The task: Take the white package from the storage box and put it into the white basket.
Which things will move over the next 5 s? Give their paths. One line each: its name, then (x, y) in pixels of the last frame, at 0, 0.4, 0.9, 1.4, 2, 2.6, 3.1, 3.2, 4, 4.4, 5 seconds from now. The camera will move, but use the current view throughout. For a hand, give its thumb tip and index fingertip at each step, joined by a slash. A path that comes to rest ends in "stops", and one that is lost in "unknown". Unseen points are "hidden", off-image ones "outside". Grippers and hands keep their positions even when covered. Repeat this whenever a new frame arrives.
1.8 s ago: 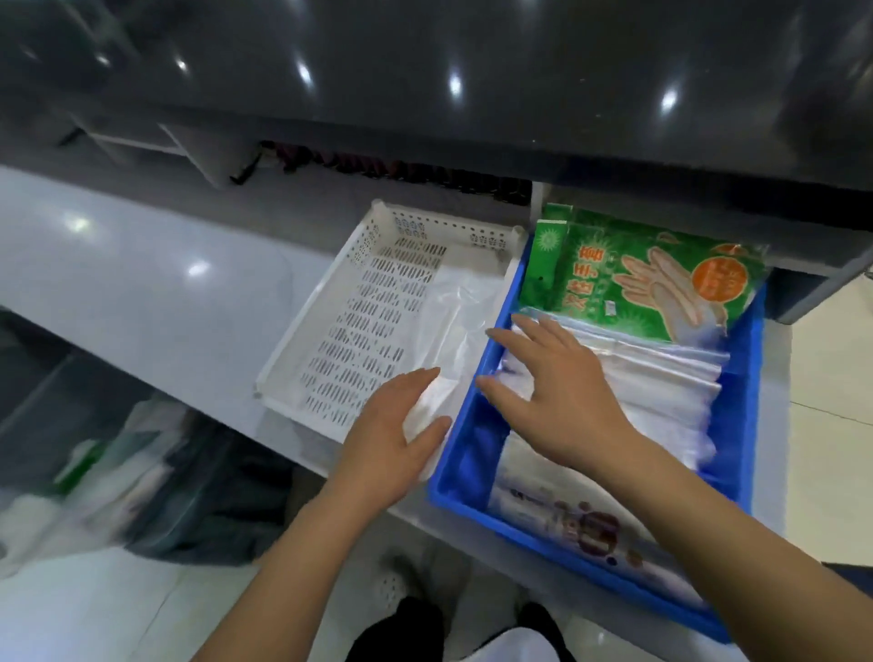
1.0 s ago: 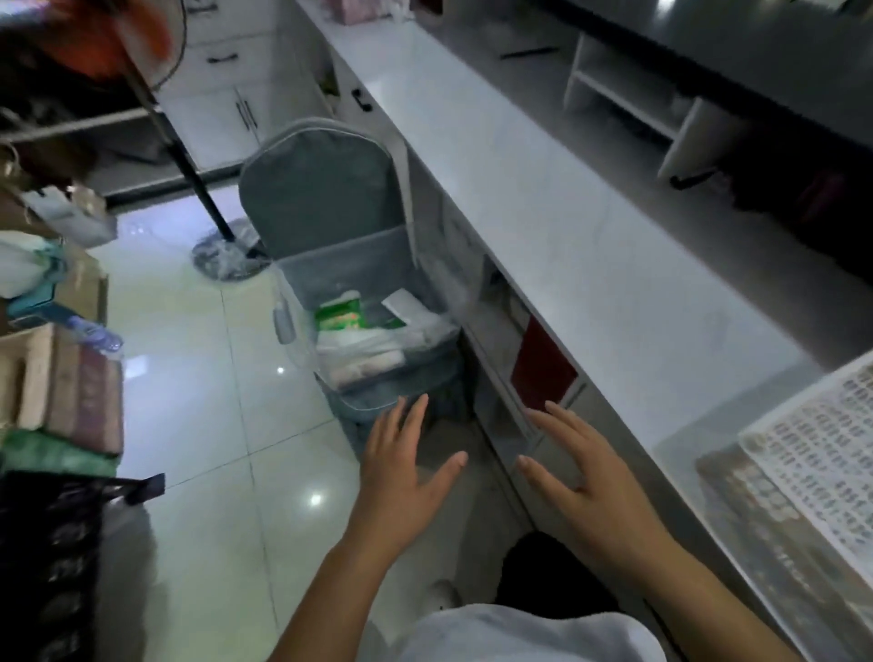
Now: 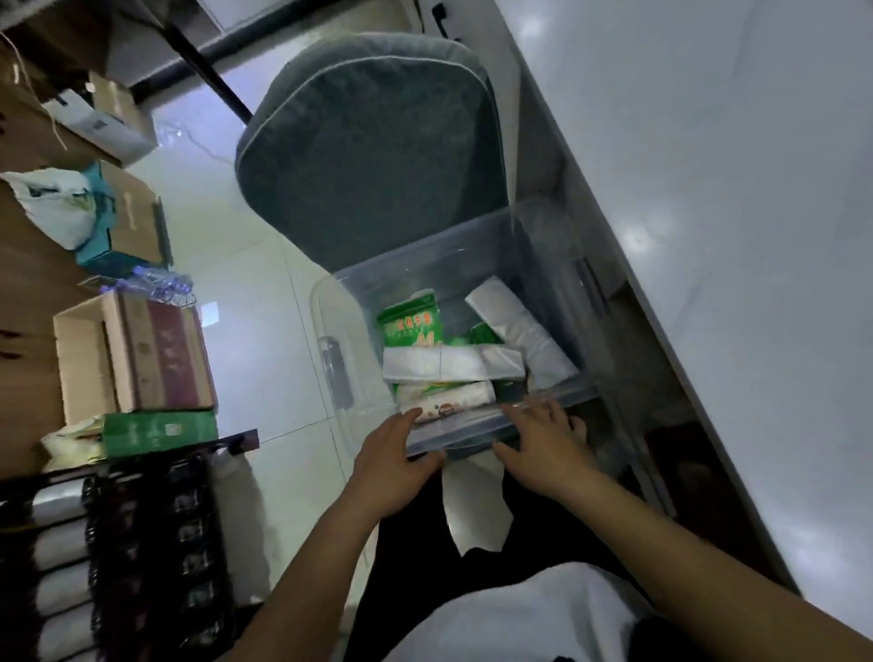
banded bundle of white plastic bags: (450, 363) (450, 363) (455, 361) (426, 336) (422, 354) (392, 352) (378, 276) (399, 266) outside outside outside
banded bundle of white plastic bags: (521, 332) (521, 332) (521, 332) (513, 323) (532, 349) (518, 351) (526, 355) (566, 376) outside outside outside
left hand: (441, 447)/(421, 407) (431, 387)/(425, 362) (434, 364)/(445, 344) (416, 352)/(412, 337) (418, 370)/(414, 357) (382, 367)/(392, 353) (355, 312)/(383, 279) (373, 310)/(404, 271) outside outside outside
right hand: (494, 440)/(502, 402) (502, 441)/(518, 401) (488, 425)/(513, 395) (500, 349)/(514, 332) (517, 339)/(535, 335) (496, 348)/(514, 341) (495, 381)/(507, 347) (533, 410)/(552, 372) outside outside outside

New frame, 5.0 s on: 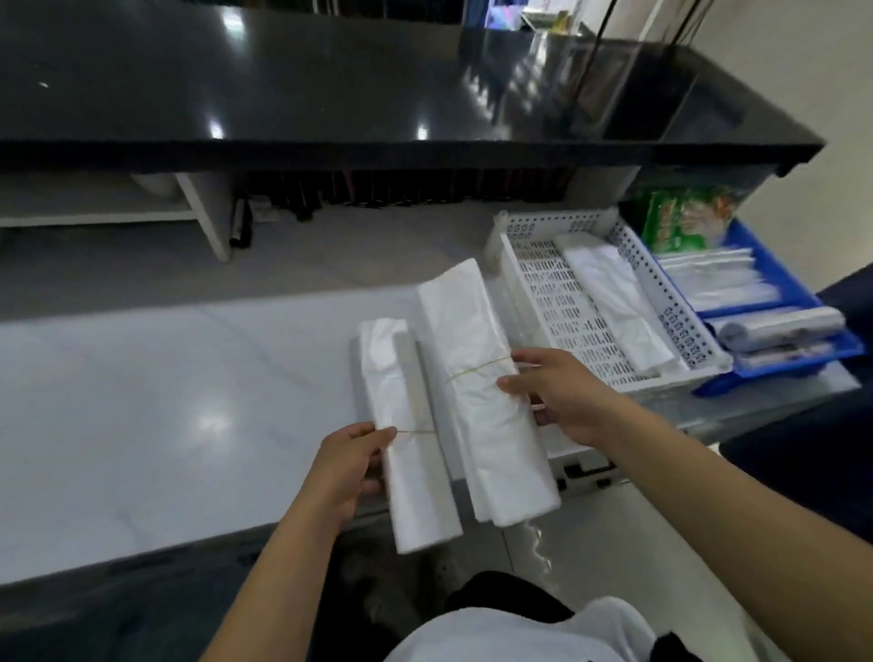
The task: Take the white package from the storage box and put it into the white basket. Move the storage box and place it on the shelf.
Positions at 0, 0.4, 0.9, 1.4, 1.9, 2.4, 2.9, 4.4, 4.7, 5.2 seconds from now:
banded bundle of white plastic bags: (408, 434) (448, 385) (461, 373) (459, 372) (611, 287) (634, 303) (562, 310) stops
banded bundle of white plastic bags: (484, 389) (635, 287) (572, 297) (579, 300) (710, 257) (710, 257) hidden hidden hidden hidden
left hand: (396, 436)/(397, 435) (434, 392)/(437, 384) (452, 378)/(448, 373) (452, 374)/(440, 365) (594, 295)/(579, 278) (557, 311)/(536, 297) (555, 340)/(547, 306) outside outside outside
right hand: (502, 383)/(493, 365) (647, 285)/(642, 268) (574, 309)/(569, 288) (572, 324)/(566, 301) (637, 255)/(608, 242) (636, 285)/(628, 271) (577, 309)/(566, 277) outside/(445, 622) outside outside/(137, 645)

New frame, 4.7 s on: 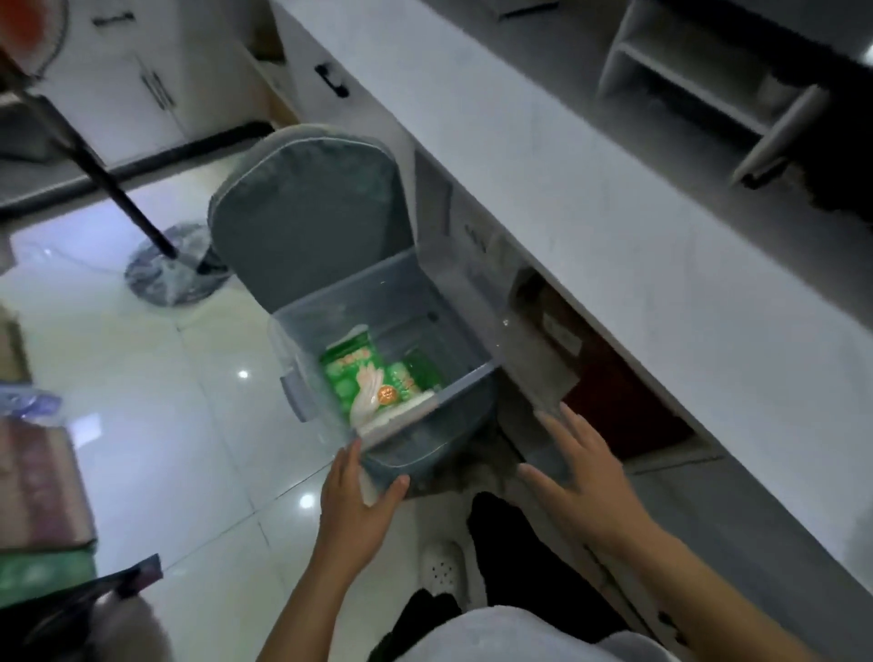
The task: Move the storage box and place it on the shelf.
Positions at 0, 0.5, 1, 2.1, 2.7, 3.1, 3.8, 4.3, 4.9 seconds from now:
clear plastic storage box: (389, 362) (389, 362) (395, 352) (434, 482) outside outside outside outside outside
left hand: (404, 475)/(357, 432) (326, 390)/(292, 388) (308, 382)/(296, 386) (313, 389)/(311, 398) (697, 661)/(668, 642) outside outside outside outside
right hand: (519, 463)/(535, 407) (448, 332)/(463, 313) (465, 291)/(486, 278) (640, 537)/(582, 551) outside unknown

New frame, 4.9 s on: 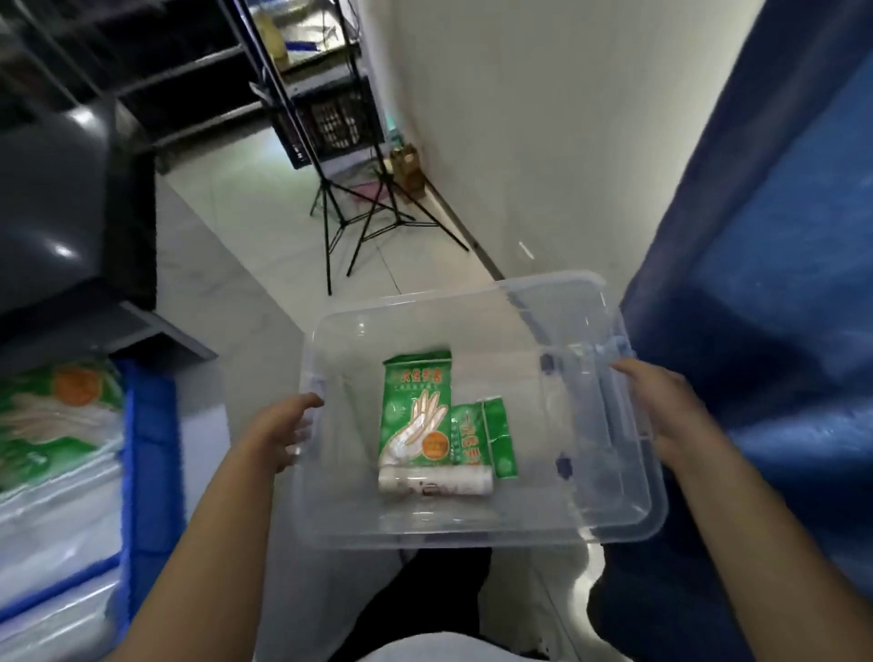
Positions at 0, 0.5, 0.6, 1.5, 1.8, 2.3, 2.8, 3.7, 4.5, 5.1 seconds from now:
clear plastic storage box: (475, 416) (429, 272) (414, 245) (271, 148) (216, 136) (122, 78) (108, 82) (100, 36) (174, 62) (233, 117)
left hand: (325, 406)/(319, 416) (311, 293)/(313, 303) (296, 265)/(301, 275) (179, 161)/(184, 187) (125, 151)/(134, 174) (30, 90)/(32, 94) (19, 75)/(24, 84) (56, 20)/(56, 22) (158, 32)/(161, 37) (226, 89)/(222, 87)
right hand: (606, 367)/(602, 374) (492, 173)/(503, 187) (475, 145)/(485, 158) (292, 63)/(296, 69) (227, 52)/(236, 63) (147, 5)/(152, 12) (130, 20)/(140, 33) (120, 1)/(116, 1) (171, 49)/(170, 47) (227, 116)/(227, 118)

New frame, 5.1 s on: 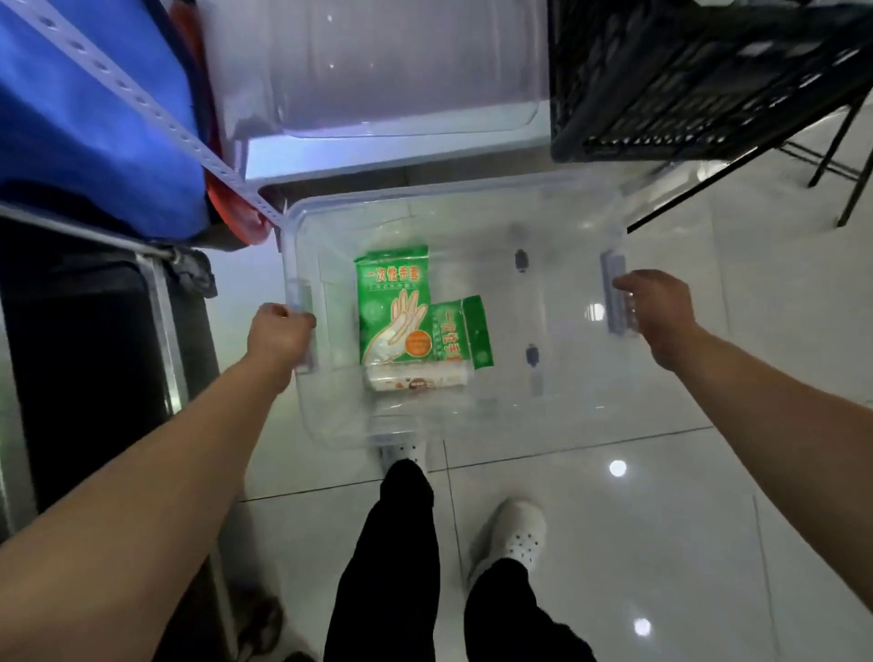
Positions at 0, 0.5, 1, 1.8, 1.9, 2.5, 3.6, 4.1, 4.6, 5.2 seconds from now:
clear plastic storage box: (461, 311) (451, 301) (450, 330) stops
clear plastic box lid: (389, 66) (389, 66) (389, 66) (413, 134) (418, 151) (408, 305) (447, 302) (448, 314) (446, 318) (459, 313)
left hand: (308, 317)/(305, 324) (326, 308)/(324, 304) (376, 240)/(360, 203) (378, 213)/(393, 194) (372, 228)/(388, 211) (394, 296)/(425, 243) (341, 315)/(319, 284) (333, 333)/(317, 312) (341, 343)/(333, 330) (337, 333)/(332, 335)
right hand: (615, 283)/(614, 288) (562, 274)/(568, 254) (557, 273)/(565, 248) (560, 295)/(574, 261) (561, 299)/(581, 263) (582, 304)/(613, 239) (553, 311)/(569, 283) (556, 329)/(568, 305) (548, 308)/(550, 302) (556, 298)/(555, 293)

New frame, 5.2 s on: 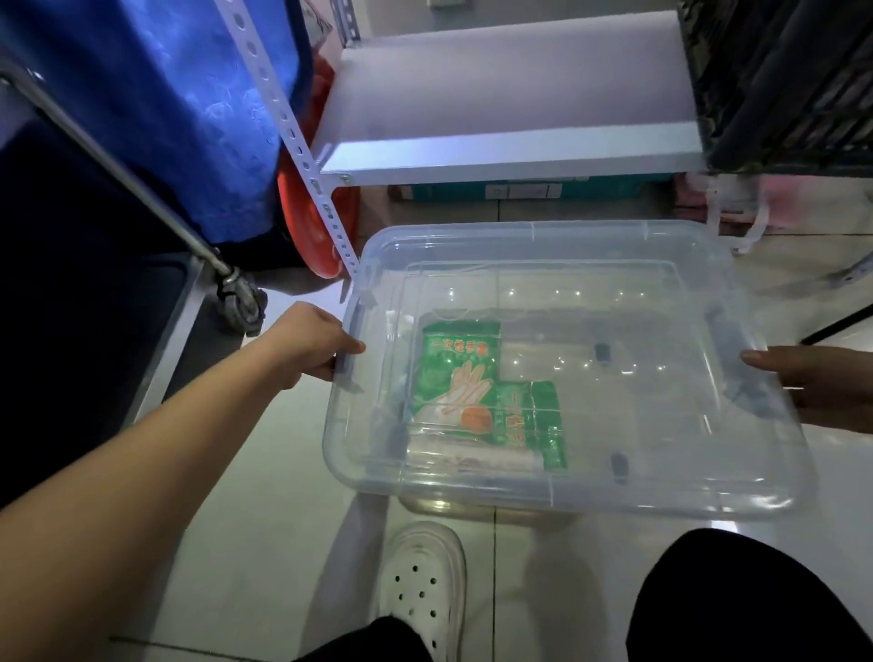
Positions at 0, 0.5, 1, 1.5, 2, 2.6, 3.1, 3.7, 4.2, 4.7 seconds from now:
clear plastic storage box: (552, 379) (552, 379) (552, 379) (552, 379) (552, 379) (552, 379) (551, 376) (573, 183) (557, 20) outside
clear plastic box lid: (552, 362) (506, 370) (508, 366) (512, 358) (512, 360) (526, 360) (549, 356) (568, 116) outside outside
right hand: (727, 369)/(714, 378) (742, 358)/(743, 356) (745, 363)/(748, 326) (745, 364)/(741, 325) (746, 365)/(738, 333) (734, 360)/(748, 330) (776, 461)/(770, 420) outside outside (840, 127)/outside

